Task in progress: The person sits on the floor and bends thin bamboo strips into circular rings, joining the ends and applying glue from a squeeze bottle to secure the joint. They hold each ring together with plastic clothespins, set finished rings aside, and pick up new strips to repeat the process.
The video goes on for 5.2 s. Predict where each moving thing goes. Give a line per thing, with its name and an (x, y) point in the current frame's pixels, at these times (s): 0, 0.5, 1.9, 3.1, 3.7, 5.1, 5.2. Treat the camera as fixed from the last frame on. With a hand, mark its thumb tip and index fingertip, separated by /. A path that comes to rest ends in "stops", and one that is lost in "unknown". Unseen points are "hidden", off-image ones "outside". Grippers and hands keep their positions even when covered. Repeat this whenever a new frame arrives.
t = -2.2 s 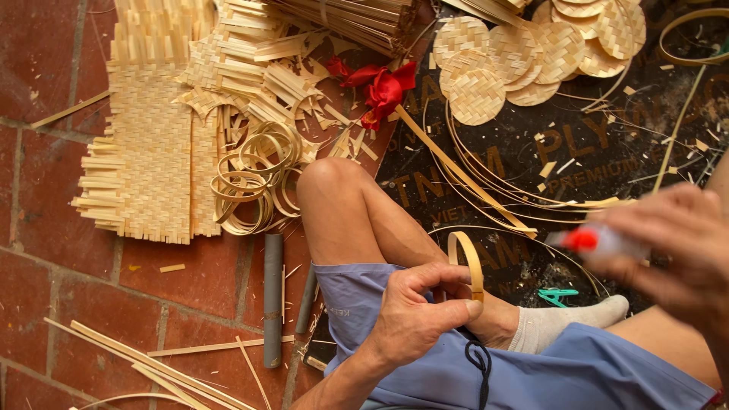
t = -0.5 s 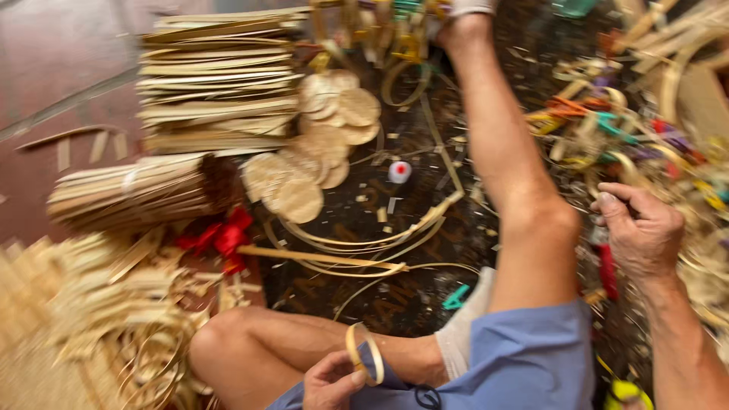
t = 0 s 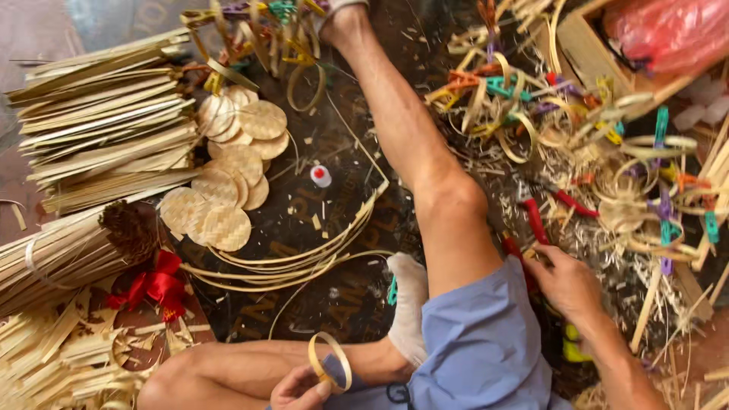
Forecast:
bamboo ring: (329, 361) (329, 355) (321, 375) (325, 375) hidden (277, 376) (281, 370)
teal clothespin: (392, 292) (390, 283) (346, 388) (343, 397) (346, 364) (316, 352) (316, 349)
purple clothespin: (663, 205) (663, 205) (663, 205) (549, 219) (304, 351) (292, 311) (292, 306)
left hand: (328, 380)/(327, 358) (336, 378)/(333, 358) (431, 345)/(442, 342) (349, 385)/(353, 362) (337, 363)/(309, 301) (313, 340)/(312, 300) (316, 338)/(308, 302)
right hand: (538, 263)/(542, 248) (415, 289)/(404, 280) (421, 354)/(414, 334) (540, 229)/(550, 212) (311, 342)/(312, 345) (332, 329)/(309, 308) (335, 329)/(310, 308)

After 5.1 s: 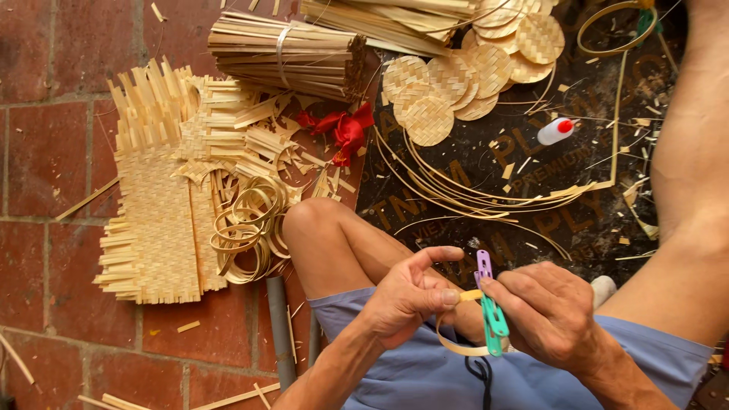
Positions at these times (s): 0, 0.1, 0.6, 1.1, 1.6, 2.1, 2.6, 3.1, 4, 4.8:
bamboo ring: (467, 322) (473, 320) (519, 305) (544, 348) (517, 322) (711, 149) outside outside outside hidden
teal clothespin: (493, 325) (492, 321) (507, 345) (525, 395) (493, 349) (664, 124) outside outside outside hidden
purple clothespin: (484, 269) (488, 264) (516, 276) (529, 327) (509, 279) outside outside outside outside hidden
flat bamboo strip: (433, 196) (433, 196) (433, 196) (433, 196) (433, 196) (433, 196) (433, 196) (431, 200) (617, 291) (519, 305)
left hand: (450, 296)/(455, 258) (450, 296)/(452, 258) (473, 316)/(472, 297) (498, 362)/(502, 335) (463, 310)/(463, 293) (453, 253)/(449, 223) (456, 250)/(453, 233) (468, 208)/(474, 205) (499, 297)/(503, 291) (398, 305)/(404, 300)
right hand: (486, 306)/(489, 275) (489, 308)/(490, 275) (561, 307)/(559, 255) (527, 321)/(511, 287) (542, 340)/(536, 292) (670, 186)/(665, 175) outside (649, 204)/(640, 194) (616, 283)/(595, 261) (605, 273)/(593, 264)

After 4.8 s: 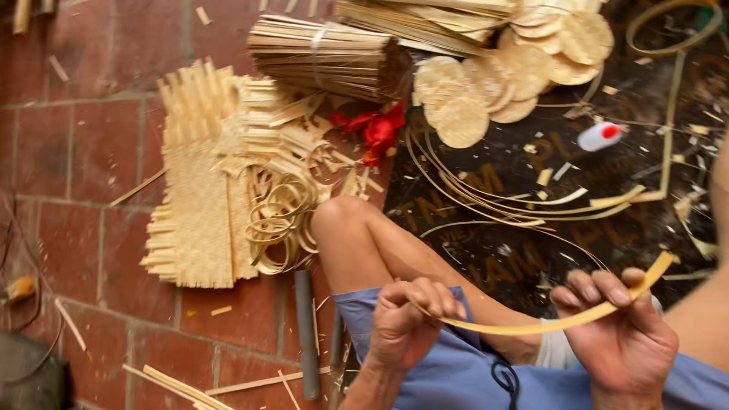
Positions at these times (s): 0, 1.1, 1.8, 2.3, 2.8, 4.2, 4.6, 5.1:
flat bamboo strip: (547, 326) (535, 312) (569, 262) (573, 307) (563, 278) (510, 391) (508, 395) (521, 398)
left hand: (419, 312)/(425, 308) (476, 301)/(474, 283) (476, 324)/(494, 310) (498, 345)/(518, 330) (403, 279)/(426, 283) (491, 409)/(490, 400) outside/(487, 408) outside/(500, 401)
right hand: (651, 298)/(637, 286) (598, 303)/(586, 293) (524, 348)/(564, 307) (550, 333)/(560, 322) (706, 294)/(686, 289) outside outside outside

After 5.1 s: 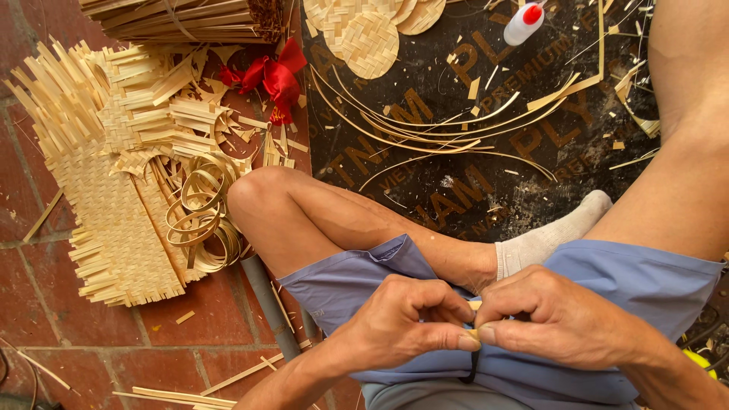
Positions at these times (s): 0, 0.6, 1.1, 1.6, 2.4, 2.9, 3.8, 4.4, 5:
flat bamboo strip: (473, 322) (467, 318) (471, 301) (459, 233) (518, 268) (439, 255) (456, 333) (477, 360) (477, 333)
left hand: (469, 339)/(464, 323) (456, 324)/(461, 335) (470, 324)/(469, 329) (485, 283)/(477, 279) (499, 329)/(508, 324) (443, 297)/(437, 267) (424, 323)/(431, 310) (451, 329)/(457, 350) (463, 333)/(471, 342)
right hand: (490, 337)/(491, 341) (483, 317)/(493, 326) (488, 302)/(482, 292) (492, 279)/(490, 274) (566, 325)/(549, 325) (438, 282)/(445, 289) (478, 336)/(453, 301) (484, 338)/(469, 308) (504, 334)/(482, 305)

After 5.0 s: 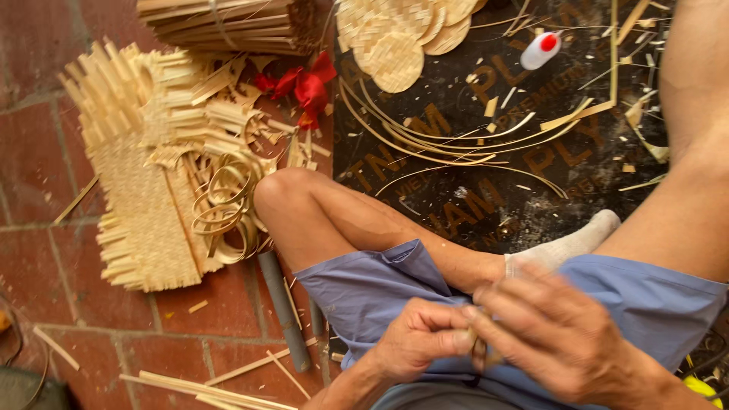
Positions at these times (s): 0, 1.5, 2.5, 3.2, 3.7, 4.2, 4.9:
white glue bottle with red cap: (540, 50) (540, 50) (540, 50) (540, 50) (540, 50) (540, 50) (544, 131)
flat bamboo strip: (483, 344) (539, 301) (448, 267) (443, 270) (445, 268) (451, 269) (416, 224)
left hand: (469, 343)/(477, 353) (497, 371)/(492, 317) (447, 301)/(445, 282) (446, 294)/(449, 284) (450, 293)/(449, 281) (458, 293)/(460, 273) (434, 262)/(433, 232)
right hand: (510, 347)/(490, 315) (614, 338)/(594, 341) (448, 287)/(454, 300) (459, 312)/(455, 284) (455, 305)/(459, 290) (500, 266)/(507, 245) (526, 148)/(542, 104)

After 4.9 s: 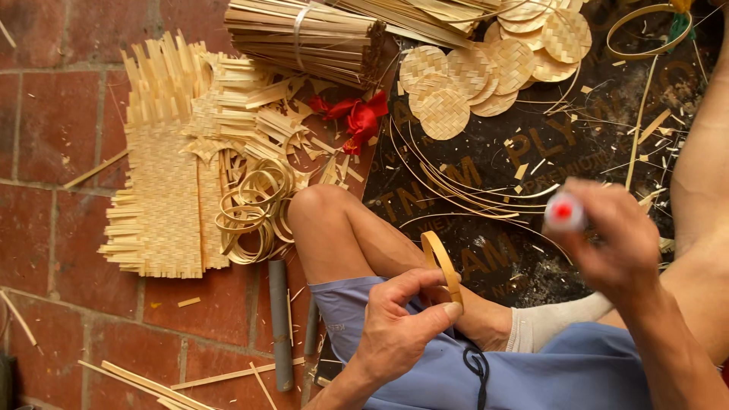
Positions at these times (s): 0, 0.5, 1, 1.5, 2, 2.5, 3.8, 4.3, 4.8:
white glue bottle with red cap: (566, 213) (590, 324) (591, 340) (599, 310) (596, 152) (599, 164) stops
flat bamboo strip: (442, 271) (477, 280) (492, 294) (486, 289) (417, 285) (419, 289) (458, 332) (470, 321) (447, 330)
purple clothespin: hidden hidden hidden hidden outside outside outside (489, 353) (463, 372)
left hand: (454, 310)/(456, 282) (497, 329)/(500, 308) (504, 342)/(512, 315) (493, 333)/(503, 308) (413, 326)/(421, 304) (410, 336)/(427, 325) (450, 358)/(456, 347) (460, 345)/(473, 333) (430, 359)/(439, 345)
right hand: (548, 224)/(569, 190) (587, 331)/(587, 301) (624, 355)/(586, 329) (606, 320)/(617, 287) (582, 145)/(618, 126) outside outside (493, 373)/(483, 355) outside

